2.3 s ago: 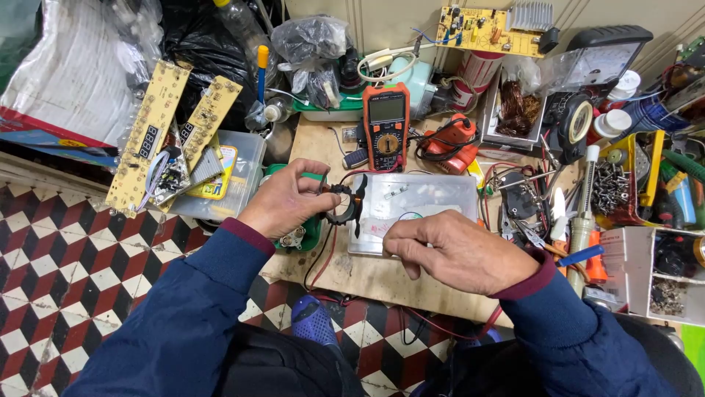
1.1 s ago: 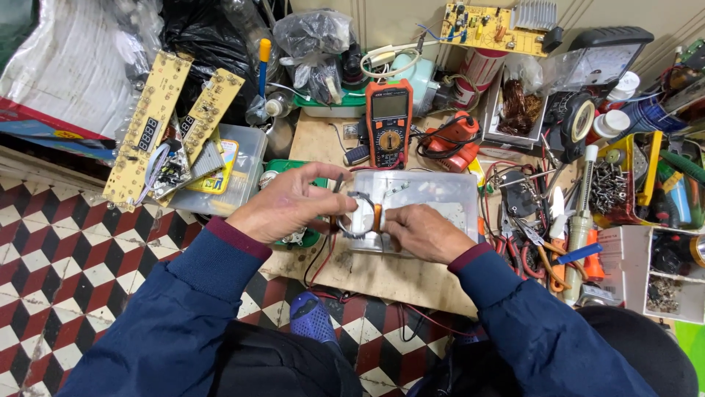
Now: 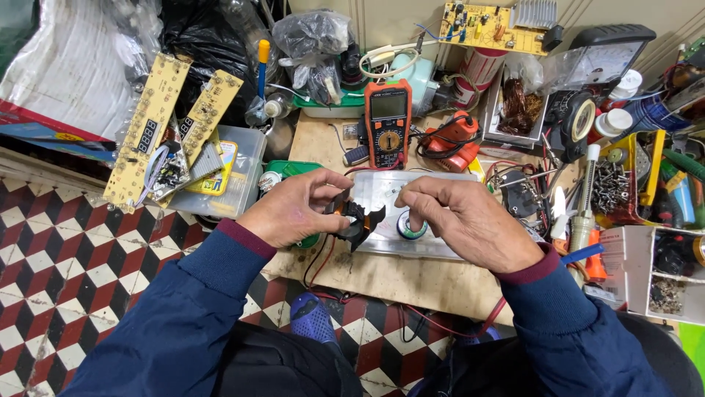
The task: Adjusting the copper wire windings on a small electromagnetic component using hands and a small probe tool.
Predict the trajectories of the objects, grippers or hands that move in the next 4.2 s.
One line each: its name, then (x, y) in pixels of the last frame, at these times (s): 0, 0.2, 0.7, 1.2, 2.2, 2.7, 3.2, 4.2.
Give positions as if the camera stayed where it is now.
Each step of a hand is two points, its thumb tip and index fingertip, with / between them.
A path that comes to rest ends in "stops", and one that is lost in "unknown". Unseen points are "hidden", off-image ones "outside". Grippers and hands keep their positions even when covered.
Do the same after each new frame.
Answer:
black plastic bobbin with copper windings: (355, 224) (358, 224) (349, 213) (345, 198) (345, 187) (349, 190) (361, 236) (347, 205)
left hand: (349, 227)/(352, 187) (348, 230)/(357, 189) (342, 219)/(346, 178) (344, 206)/(336, 162) (335, 174)/(323, 161) (340, 174)/(333, 169) (357, 223)/(352, 193) (338, 194)/(325, 170)
right hand: (410, 189)/(399, 207) (415, 181)/(404, 201) (402, 197)/(395, 217) (381, 228)/(388, 261) (373, 234)/(383, 258) (373, 231)/(382, 249) (394, 199)/(386, 210) (367, 239)/(377, 262)

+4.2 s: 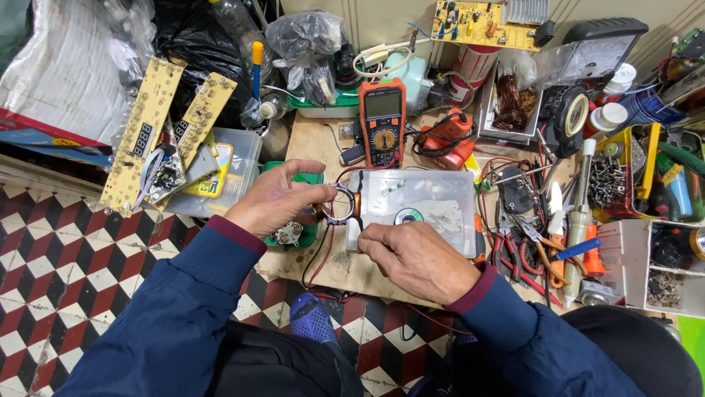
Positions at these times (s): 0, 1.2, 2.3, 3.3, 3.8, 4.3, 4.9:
black plastic bobbin with copper windings: (343, 205) (354, 213) (340, 218) (345, 195) (361, 238) (361, 232) (358, 227)
left hand: (332, 194)/(320, 171) (344, 200)/(337, 178) (328, 209)/(317, 180) (334, 183)/(318, 165) (355, 235)/(358, 196) (350, 243)/(365, 201) (344, 235)/(364, 191)
right hand: (362, 238)/(373, 261) (377, 222)/(382, 242) (377, 221)/(380, 242) (368, 236)/(366, 248) (383, 206)/(376, 214) (391, 195)/(384, 204) (406, 192)/(398, 197)

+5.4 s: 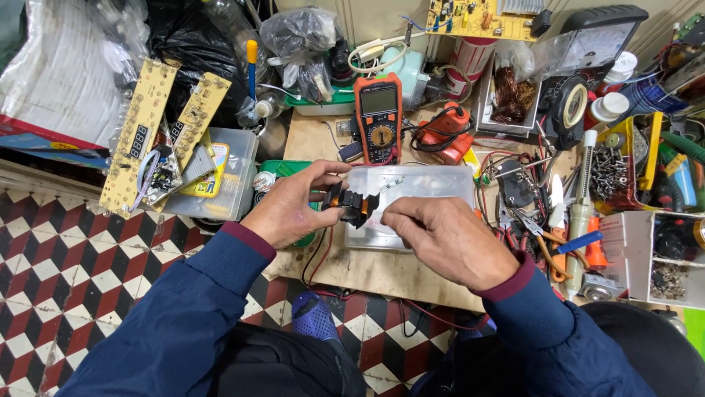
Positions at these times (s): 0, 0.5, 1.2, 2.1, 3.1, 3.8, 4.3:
black plastic bobbin with copper windings: (351, 205) (340, 184) (342, 188) (347, 227) (339, 193) (358, 216) (355, 234)
left hand: (340, 215)/(351, 165) (332, 182)/(321, 144) (333, 182)/(320, 151) (343, 223)/(338, 188) (327, 185)/(311, 159) (345, 207)/(336, 180) (348, 227)/(344, 191)
right hand: (393, 211)/(389, 234) (360, 242)/(371, 260) (375, 226)/(371, 232) (392, 181)/(385, 194) (361, 244)/(367, 259) (377, 215)/(379, 230) (384, 190)/(377, 198)

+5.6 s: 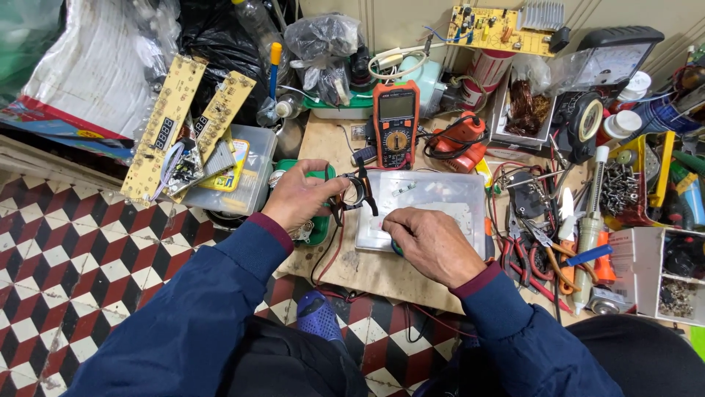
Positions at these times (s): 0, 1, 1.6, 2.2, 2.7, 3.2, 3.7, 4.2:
black plastic bobbin with copper windings: (352, 192) (368, 202) (370, 225) (359, 203) (355, 206) (363, 206) (366, 205) (389, 195)
small green-labelled wire spool: (400, 245) (400, 245) (400, 245) (400, 245) (400, 245) (400, 245) (415, 227) (418, 219)
left hand: (346, 182)/(324, 167) (363, 184)/(349, 170) (370, 223)/(361, 185) (355, 198)/(338, 171) (350, 199)/(335, 175) (359, 201)/(340, 182) (361, 200)/(347, 185) (377, 214)/(389, 184)
right hand: (390, 221)/(384, 230) (394, 216)/(387, 227) (408, 189)/(399, 192) (393, 221)/(385, 230) (379, 245)/(374, 256) (384, 258)/(375, 265) (396, 251)/(393, 237) (411, 232)/(397, 227)

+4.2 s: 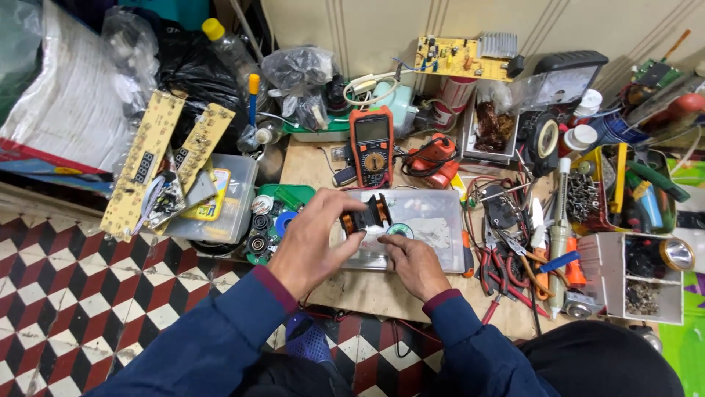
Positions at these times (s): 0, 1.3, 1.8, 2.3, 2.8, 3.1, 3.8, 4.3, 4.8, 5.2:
black plastic bobbin with copper windings: (366, 216) (372, 243) (359, 232) (362, 219) (353, 210) (345, 205) (371, 225) (378, 233) stops
left hand: (356, 235)/(365, 206) (362, 255)/(363, 256) (338, 242)/(347, 236) (341, 231)/(351, 227) (333, 225)/(343, 217) (326, 216)/(336, 210) (363, 236)/(363, 236) (372, 243)/(368, 242) stops
right hand: (392, 248)/(378, 243) (391, 229)/(381, 225) (388, 249)/(384, 226) (404, 208)/(388, 191) (376, 245)/(351, 216) (377, 238)/(353, 265) (392, 219)/(390, 202) (395, 212)/(387, 216) stops

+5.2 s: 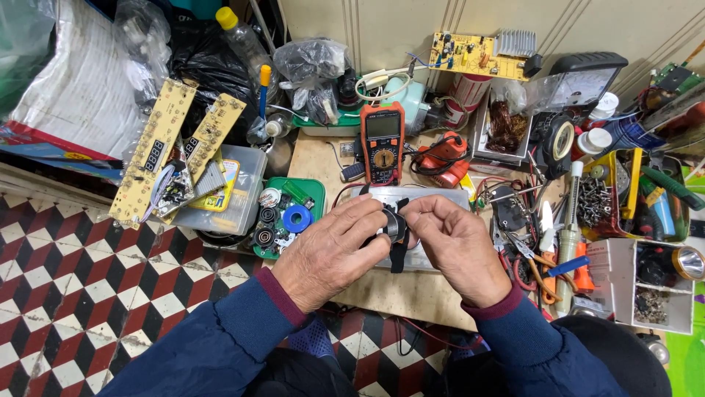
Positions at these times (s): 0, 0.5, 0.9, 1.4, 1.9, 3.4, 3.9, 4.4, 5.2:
black plastic bobbin with copper windings: (392, 228) (387, 226) (390, 241) (393, 248) (387, 239) (392, 248) (402, 255) (399, 248) (388, 227)
left hand: (384, 238)/(385, 237) (376, 231)/(373, 234) (376, 240)/(373, 247) (375, 252)/(379, 253) (365, 249)/(376, 244) (371, 259)/(383, 253) (385, 257)/(384, 261) (385, 250)/(385, 254) (372, 239)/(375, 229)
right hand: (409, 214)/(402, 211) (420, 209)/(406, 211) (427, 200)/(411, 204) (444, 189)/(431, 197) (433, 205)/(420, 217) (452, 195)/(434, 207) (432, 211)/(417, 214) (433, 211)/(422, 217) (412, 227)/(406, 231)

